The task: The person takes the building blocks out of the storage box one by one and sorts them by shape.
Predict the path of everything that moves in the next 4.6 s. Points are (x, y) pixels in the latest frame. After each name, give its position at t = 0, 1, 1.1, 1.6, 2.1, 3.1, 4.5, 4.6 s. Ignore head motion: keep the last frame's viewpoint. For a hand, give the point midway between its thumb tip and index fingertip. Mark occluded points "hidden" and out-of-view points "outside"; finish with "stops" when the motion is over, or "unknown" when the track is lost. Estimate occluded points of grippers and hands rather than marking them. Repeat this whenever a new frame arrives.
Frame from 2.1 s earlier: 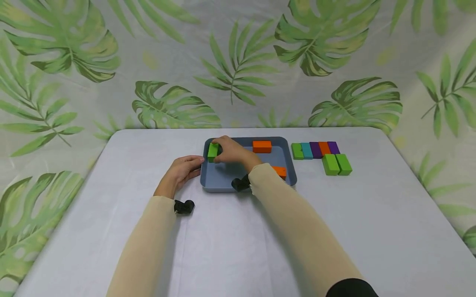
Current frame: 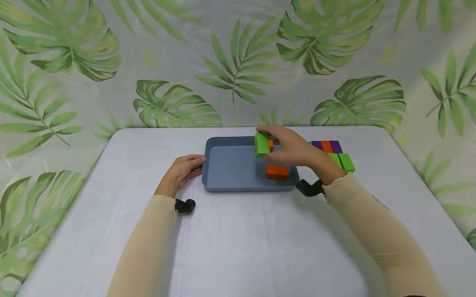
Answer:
green rectangular block: (262, 144) (325, 147) (325, 147) (319, 157) (318, 156) (320, 163) stops
right hand: (264, 143) (324, 147) (323, 148) (319, 157) (321, 156) (322, 163) stops

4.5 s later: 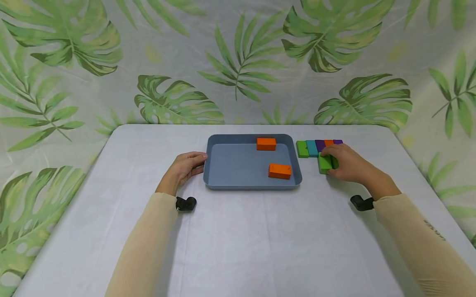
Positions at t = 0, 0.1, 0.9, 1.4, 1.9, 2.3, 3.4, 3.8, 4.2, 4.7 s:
orange rectangular block: (280, 171) (280, 171) (280, 171) (280, 171) (280, 171) (278, 171) (272, 171) (272, 171) (272, 171) (281, 158)
right hand: (326, 164) (327, 164) (327, 158) (313, 153) (287, 162) (279, 169) (272, 169) (272, 170) (271, 170) (281, 158)

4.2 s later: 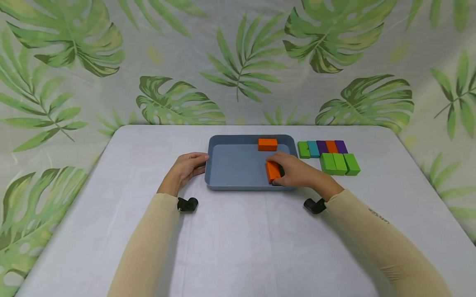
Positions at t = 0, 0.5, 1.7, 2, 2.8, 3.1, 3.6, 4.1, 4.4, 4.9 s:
orange rectangular block: (273, 172) (282, 159) (319, 155) (319, 158) (319, 161) (318, 162) stops
right hand: (272, 171) (282, 158) (319, 154) (318, 156) (317, 159) (316, 161) (317, 162) (316, 162) (316, 162) (311, 155)

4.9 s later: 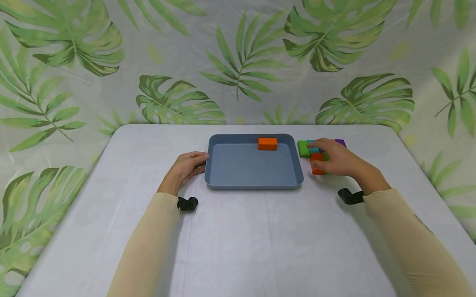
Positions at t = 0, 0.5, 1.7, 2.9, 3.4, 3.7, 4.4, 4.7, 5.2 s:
orange rectangular block: (267, 144) (267, 144) (264, 148) (266, 147) (270, 143) (280, 144) (302, 142) (312, 146) (314, 157)
right hand: (312, 155) (285, 143) (267, 147) (266, 146) (271, 142) (280, 142) (303, 141) (313, 145) (312, 155)

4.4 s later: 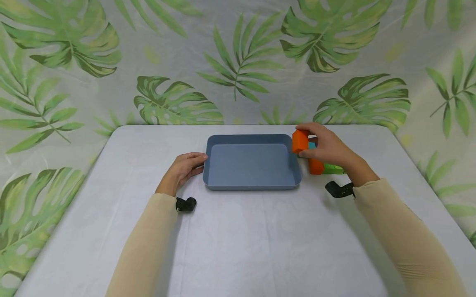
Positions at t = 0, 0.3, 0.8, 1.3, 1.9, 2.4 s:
orange rectangular block: (300, 142) (309, 146) (311, 157) (306, 162) stops
right hand: (300, 142) (310, 145) (310, 155) (306, 160) (306, 161) (307, 153)

